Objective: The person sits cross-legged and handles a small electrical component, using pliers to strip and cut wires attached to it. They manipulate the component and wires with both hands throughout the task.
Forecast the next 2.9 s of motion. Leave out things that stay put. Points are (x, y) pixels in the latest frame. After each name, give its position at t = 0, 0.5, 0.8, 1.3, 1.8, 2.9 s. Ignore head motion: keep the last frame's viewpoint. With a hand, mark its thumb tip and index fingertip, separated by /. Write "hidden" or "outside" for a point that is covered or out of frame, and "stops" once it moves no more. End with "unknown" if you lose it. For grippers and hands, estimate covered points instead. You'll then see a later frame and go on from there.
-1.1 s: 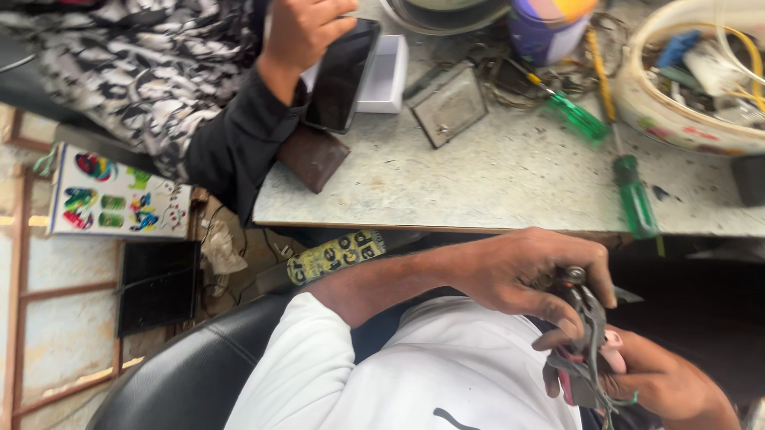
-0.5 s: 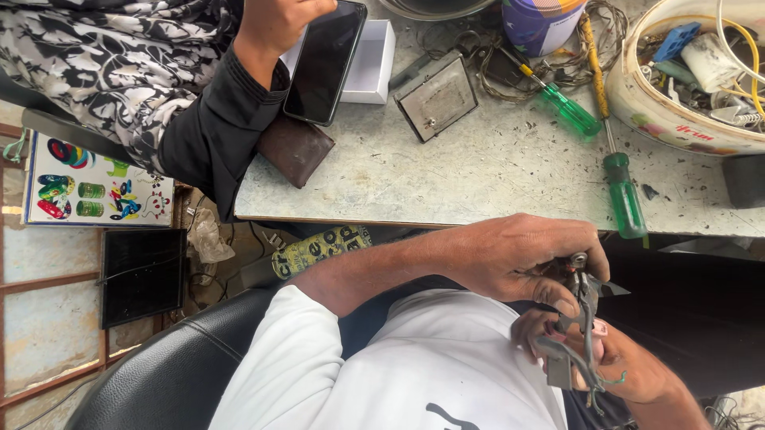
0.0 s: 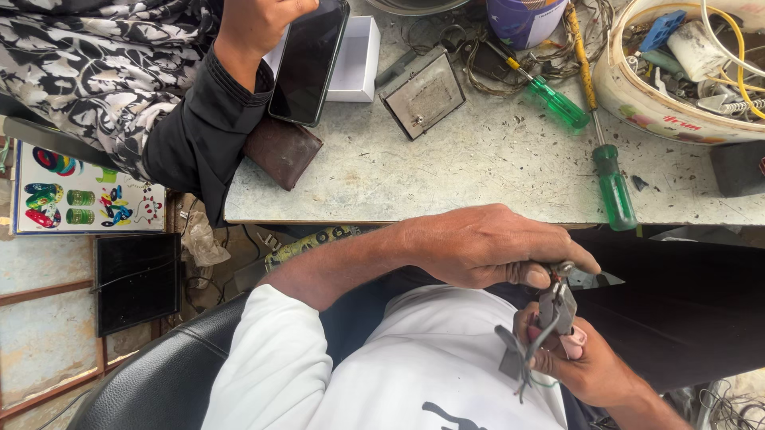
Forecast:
pink-handled pliers: (561, 318) (558, 315) (562, 308) (555, 302) (558, 293) (609, 271)
small dark electrical component with grey wires: (552, 274) (536, 272) (545, 270) (538, 279) (538, 270) (492, 219)
left hand: (548, 295)/(588, 269) (527, 308)/(558, 261) (519, 356)/(586, 252) (564, 319)/(581, 239) (562, 302)/(558, 243) (519, 224)/(514, 234)
right hand: (521, 362)/(525, 350) (522, 340)/(534, 338) (525, 329)/(527, 319) (522, 318)/(532, 311) (537, 304)/(541, 292) (579, 302)/(579, 269)

